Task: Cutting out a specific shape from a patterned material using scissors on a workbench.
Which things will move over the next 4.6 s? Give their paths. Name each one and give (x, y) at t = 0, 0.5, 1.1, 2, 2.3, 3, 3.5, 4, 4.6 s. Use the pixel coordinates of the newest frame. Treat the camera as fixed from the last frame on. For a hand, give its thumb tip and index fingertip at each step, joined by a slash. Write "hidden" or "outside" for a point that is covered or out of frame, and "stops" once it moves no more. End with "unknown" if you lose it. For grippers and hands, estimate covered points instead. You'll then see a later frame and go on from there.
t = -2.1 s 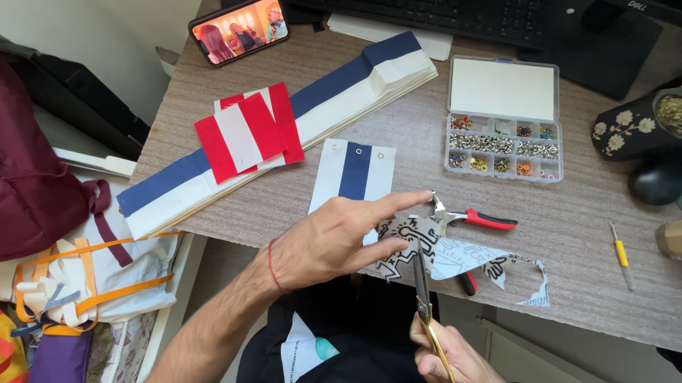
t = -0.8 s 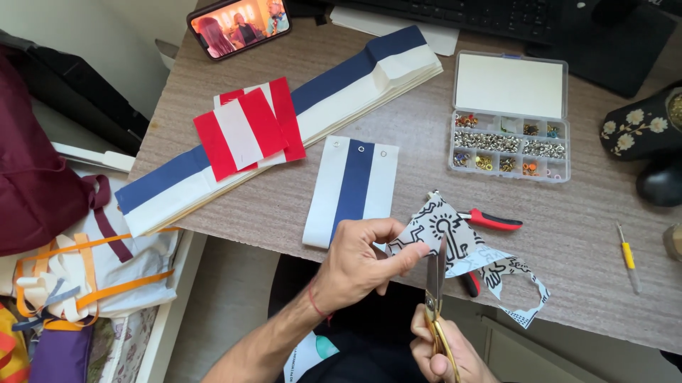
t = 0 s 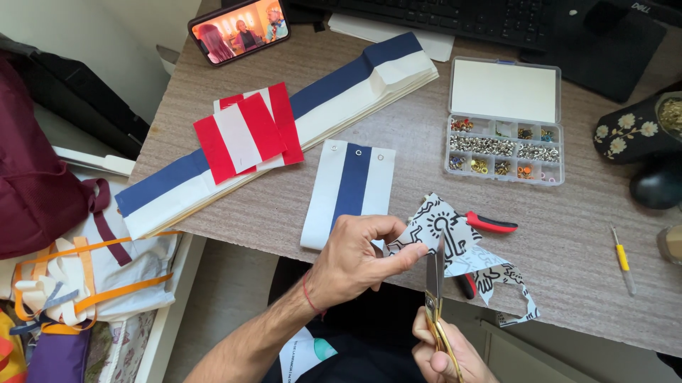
black-and-white patterned fabric: (454, 245) (458, 249) (460, 248) (465, 251) (463, 250) (465, 253) (465, 254) (465, 255) (467, 247)
left hand: (424, 248)/(407, 256) (423, 250)/(394, 252) (421, 250)/(398, 246) (424, 252)/(397, 257) (425, 252)/(397, 257) (429, 250)/(415, 258) (425, 249)/(411, 258) (422, 250)/(413, 252) (421, 244)/(415, 246)
right hand: (440, 359)/(431, 347) (438, 363)/(437, 350) (434, 363)/(436, 351) (422, 356)/(426, 347) (417, 350)/(426, 345) stops

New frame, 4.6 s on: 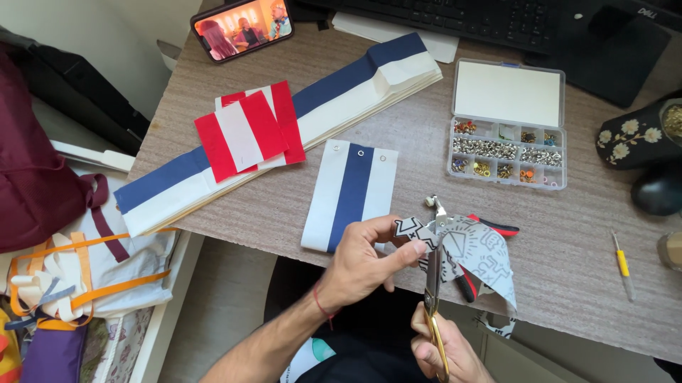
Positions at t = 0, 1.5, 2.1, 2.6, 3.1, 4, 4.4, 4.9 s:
black-and-white patterned fabric: (469, 250) (468, 251) (463, 249) (467, 248) (459, 270) (461, 276) (466, 274) (470, 271)
left hand: (422, 247)/(416, 248) (433, 254)/(409, 249) (427, 254)/(406, 247) (433, 261)/(407, 249) (434, 248)/(417, 248) (432, 250)/(415, 247) (434, 248)/(417, 250) (440, 252)/(426, 258)
right hand: (420, 349)/(426, 341) (435, 364)/(431, 350) (434, 364)/(439, 350) (440, 361)/(440, 347) (438, 365)/(438, 350) (434, 363)/(438, 346) (435, 357)/(439, 343) (438, 357)/(430, 342)

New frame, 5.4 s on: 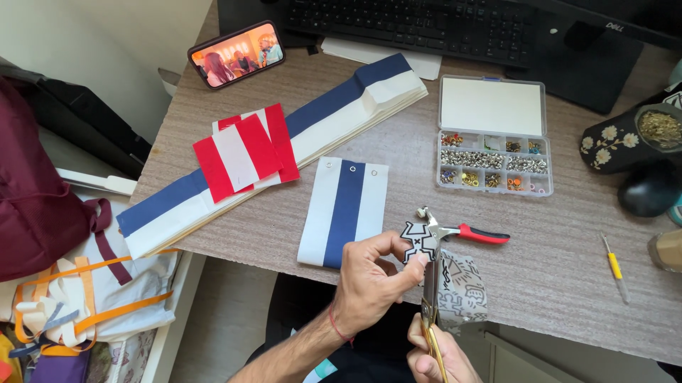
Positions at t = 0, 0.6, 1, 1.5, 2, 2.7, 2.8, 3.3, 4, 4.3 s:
black-and-white patterned fabric: (458, 280) (455, 278) (458, 280) (458, 281) (449, 285) (436, 284) stops
left hand: (425, 257)/(405, 270) (421, 255)/(404, 264) (426, 263)/(409, 270) (423, 262)/(406, 269) (409, 268)/(404, 264) (389, 271)/(380, 267) (390, 271)/(379, 266) (394, 269)/(384, 263) (411, 256)/(403, 258) (409, 261)/(400, 263)

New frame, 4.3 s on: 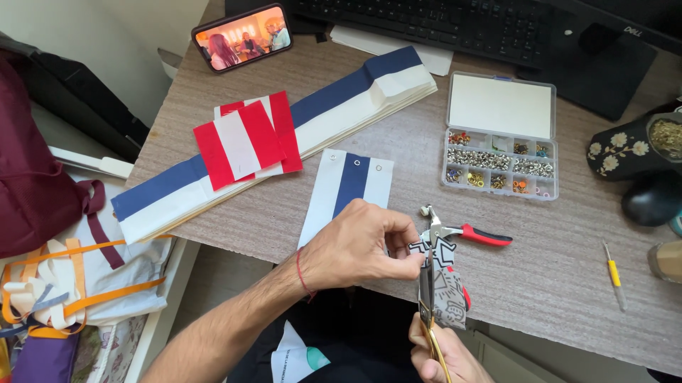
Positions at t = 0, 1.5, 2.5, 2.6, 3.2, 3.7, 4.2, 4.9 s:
left hand: (416, 262)/(407, 262) (421, 259)/(411, 264) (428, 254)/(416, 256) (431, 257)/(418, 257) (433, 256)/(421, 260) (431, 254)/(418, 260) (430, 252)/(413, 260) (433, 250)/(426, 253)

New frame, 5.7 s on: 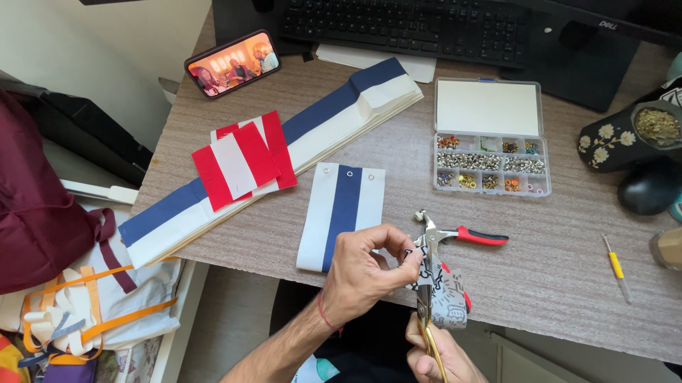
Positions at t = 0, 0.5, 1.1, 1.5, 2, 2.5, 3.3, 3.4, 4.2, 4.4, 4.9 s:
gold-handled scissors: (424, 307) (424, 308) (424, 307) (421, 304) (411, 289) (407, 252) (439, 178) (458, 177) (458, 287) (446, 284) (354, 315)
black-and-white patterned fabric: (444, 292) (445, 291) (445, 289) (444, 286) (438, 276) (430, 242) (405, 189) stops
small cut-out fabric figure: hidden hidden hidden hidden hidden hidden (358, 133) (355, 151) (350, 291) (349, 281) (316, 251)
left hand: (419, 255)/(413, 260) (423, 261)/(412, 269) (421, 261)/(411, 268) (411, 248)/(410, 254) (396, 237)/(392, 245) (384, 191)/(377, 199) (345, 146)/(338, 139) (344, 165)/(337, 145) (345, 307)/(339, 272) (340, 295)/(333, 295) (319, 262)/(304, 261)
right hand: (423, 364)/(424, 351) (424, 360)/(422, 351) (419, 359)/(421, 350) (410, 352)/(420, 344) (408, 344)/(407, 334) (394, 307)/(400, 298) (426, 220)/(424, 222) (428, 224)/(435, 221) (365, 301)/(416, 297) (353, 299)/(402, 294) (337, 374)/(348, 348)

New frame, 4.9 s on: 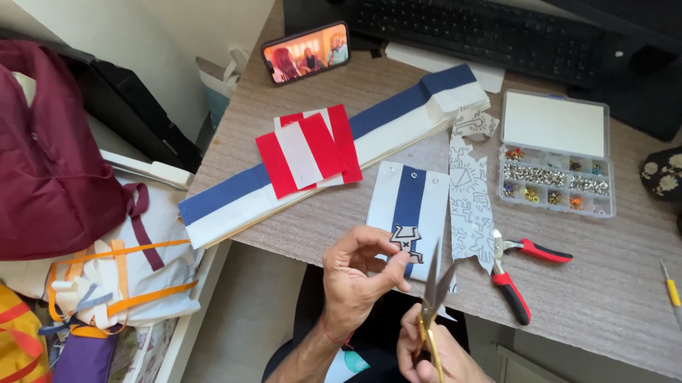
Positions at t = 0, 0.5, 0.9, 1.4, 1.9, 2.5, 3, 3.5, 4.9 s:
gold-handled scissors: (427, 313) (432, 300) (433, 303) (433, 303) (434, 304) (436, 307) (435, 312) (439, 312) (444, 320)
small cut-out fabric figure: (406, 245) (424, 247) (428, 246) (428, 248) (428, 249) (428, 250) (428, 250) (441, 245) (448, 263)
left hand: (408, 256)/(394, 254) (425, 261)/(402, 248) (431, 260)/(406, 246) (430, 262)/(405, 248) (432, 262)/(404, 249) (431, 264)/(403, 249) (436, 267)/(412, 241) (437, 266)/(425, 265) (427, 274)/(416, 272)
right hand: (420, 369)/(413, 344) (423, 357)/(425, 340) (429, 360)/(430, 344) (429, 360)/(429, 345) (426, 363)/(428, 346) (426, 364)/(430, 347) (431, 368)/(433, 353) (432, 370)/(433, 353) (444, 382)/(446, 362)

